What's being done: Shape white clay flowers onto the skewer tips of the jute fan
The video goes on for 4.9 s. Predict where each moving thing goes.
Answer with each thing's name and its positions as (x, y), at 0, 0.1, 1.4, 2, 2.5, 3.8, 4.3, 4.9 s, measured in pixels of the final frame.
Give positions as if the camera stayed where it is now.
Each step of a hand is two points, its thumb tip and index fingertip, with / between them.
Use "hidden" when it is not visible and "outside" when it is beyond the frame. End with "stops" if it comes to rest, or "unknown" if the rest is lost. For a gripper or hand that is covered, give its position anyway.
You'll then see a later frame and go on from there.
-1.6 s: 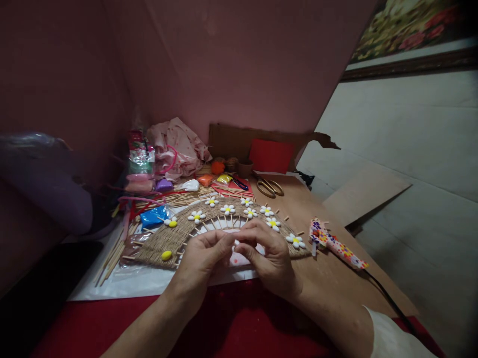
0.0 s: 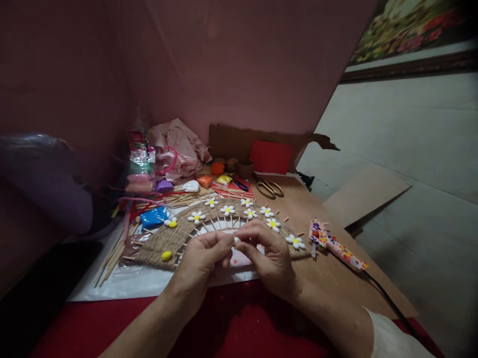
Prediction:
white clay petal: (237, 241) (237, 241) (236, 240) (237, 241) (236, 238) (236, 238) (235, 230) (177, 220)
left hand: (237, 232)/(230, 255) (237, 231)/(230, 255) (235, 231)/(227, 255) (235, 231)/(230, 252) (232, 230)/(230, 250) (235, 233)/(232, 248) (226, 228)/(224, 235) (251, 286)/(254, 299)
right hand: (238, 244)/(235, 238) (238, 244)/(235, 240) (239, 242)/(235, 237) (238, 242)/(235, 238) (240, 240)/(237, 240) (240, 241)/(235, 239) (239, 234)/(237, 231) (180, 221)/(181, 218)

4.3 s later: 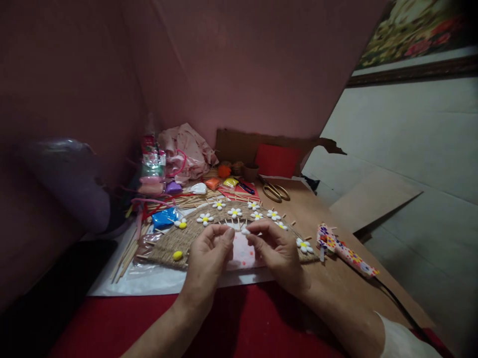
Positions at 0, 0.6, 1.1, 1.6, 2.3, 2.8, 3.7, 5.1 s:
white clay petal: (246, 232) (188, 221) (187, 222) (188, 223) (188, 223) (188, 223) (189, 224) hidden
left hand: (238, 229)/(235, 236) (266, 284)/(268, 299) (265, 284)/(265, 297) (267, 285)/(266, 295) (267, 286)/(267, 298) (266, 284)/(265, 299) (267, 286)/(267, 298) (267, 286)/(265, 302)
right hand: (250, 235)/(248, 233) (190, 222)/(192, 219) (186, 226)/(188, 222) (186, 228)/(187, 223) (187, 226)/(188, 226) (196, 222)/(186, 222) (198, 226)/(188, 226) (192, 232)/(185, 229)

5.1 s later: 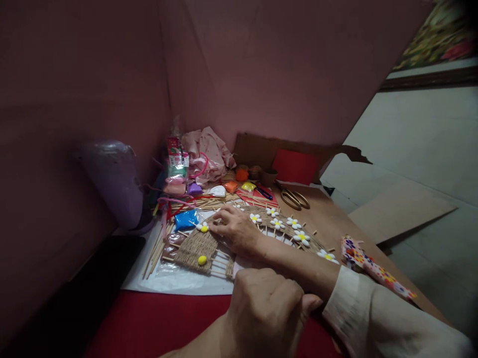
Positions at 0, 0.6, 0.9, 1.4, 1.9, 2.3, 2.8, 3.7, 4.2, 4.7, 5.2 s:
small white clay lump: hidden hidden hidden (279, 253) (275, 250) (287, 237) (279, 242) (282, 248) (277, 251) (286, 243) (286, 245)
left hand: (309, 298)/(303, 314) (265, 238)/(267, 244) (280, 245)/(275, 246) (283, 249)/(276, 254) (283, 250)/(273, 254) (273, 238)/(266, 234) (281, 242)/(270, 243) (282, 248)/(276, 250) (282, 250)/(277, 259) (274, 238)/(269, 241) (275, 241)/(270, 235)
right hand: (215, 233)/(208, 230) (278, 245)/(273, 239) (274, 260)/(270, 251) (279, 257)/(277, 252) (282, 258)/(278, 256) (290, 241)/(288, 240) (283, 249)/(280, 241) (281, 252)/(282, 248) (280, 256)/(279, 253) (289, 244)/(289, 243) (289, 247)/(287, 246)

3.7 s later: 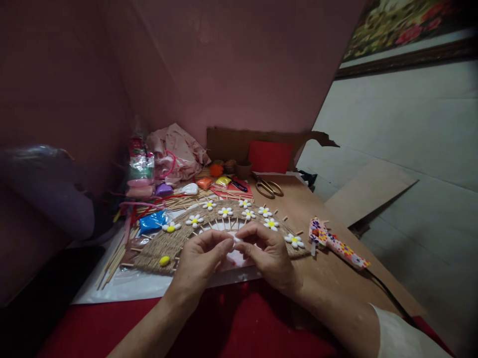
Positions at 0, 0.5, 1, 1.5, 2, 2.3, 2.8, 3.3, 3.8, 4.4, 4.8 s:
left hand: (235, 240)/(233, 242) (237, 242)/(234, 251) (227, 231)/(225, 235) (228, 233)/(226, 229) (226, 231)/(222, 237) (226, 233)/(221, 233) (222, 230)/(219, 225) (220, 230)/(222, 220) (220, 228)/(218, 233) (221, 229)/(222, 228) (226, 232)/(224, 229)
right hand: (236, 244)/(237, 239) (235, 248)/(233, 246) (243, 235)/(244, 234) (243, 238)/(242, 237) (243, 238)/(243, 237) (243, 238)/(242, 237) (243, 240)/(242, 239) stops

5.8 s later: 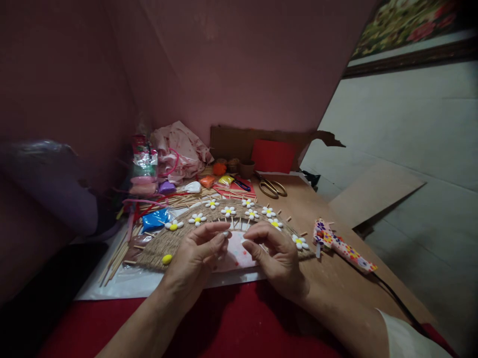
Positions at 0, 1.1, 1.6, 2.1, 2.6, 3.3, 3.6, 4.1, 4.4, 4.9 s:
white clay petal: (227, 235) (224, 234) (204, 218) (163, 231) (167, 232) stops
left hand: (230, 233)/(228, 226) (231, 232)/(225, 229) (207, 220)/(204, 217) (164, 232)/(165, 229) (168, 233)/(168, 231) (168, 232)/(169, 231) (161, 233)/(162, 233) (164, 233)/(163, 238) (145, 245)/(167, 233) (146, 246)/(169, 231)

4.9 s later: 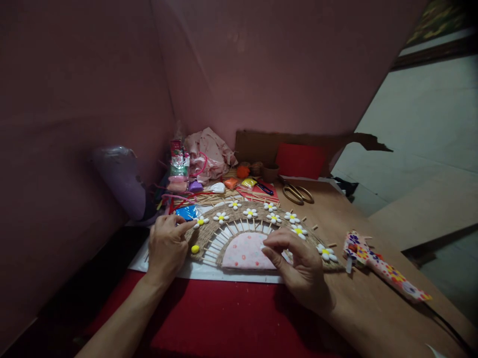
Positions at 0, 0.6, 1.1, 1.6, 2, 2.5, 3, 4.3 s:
left hand: (179, 233)/(197, 223) (186, 230)/(201, 222) (184, 230)/(196, 226) (183, 231)/(196, 226) (183, 233)/(201, 226) (226, 239)/(235, 233) (264, 236)/(261, 235) (264, 238)/(258, 239)
right hand: (268, 250)/(266, 248) (267, 251)/(266, 249) (267, 250)/(265, 248) (266, 250)/(265, 249) (267, 250)/(264, 249) (265, 253)/(261, 250) (264, 243)/(260, 237) (263, 242)/(261, 241)

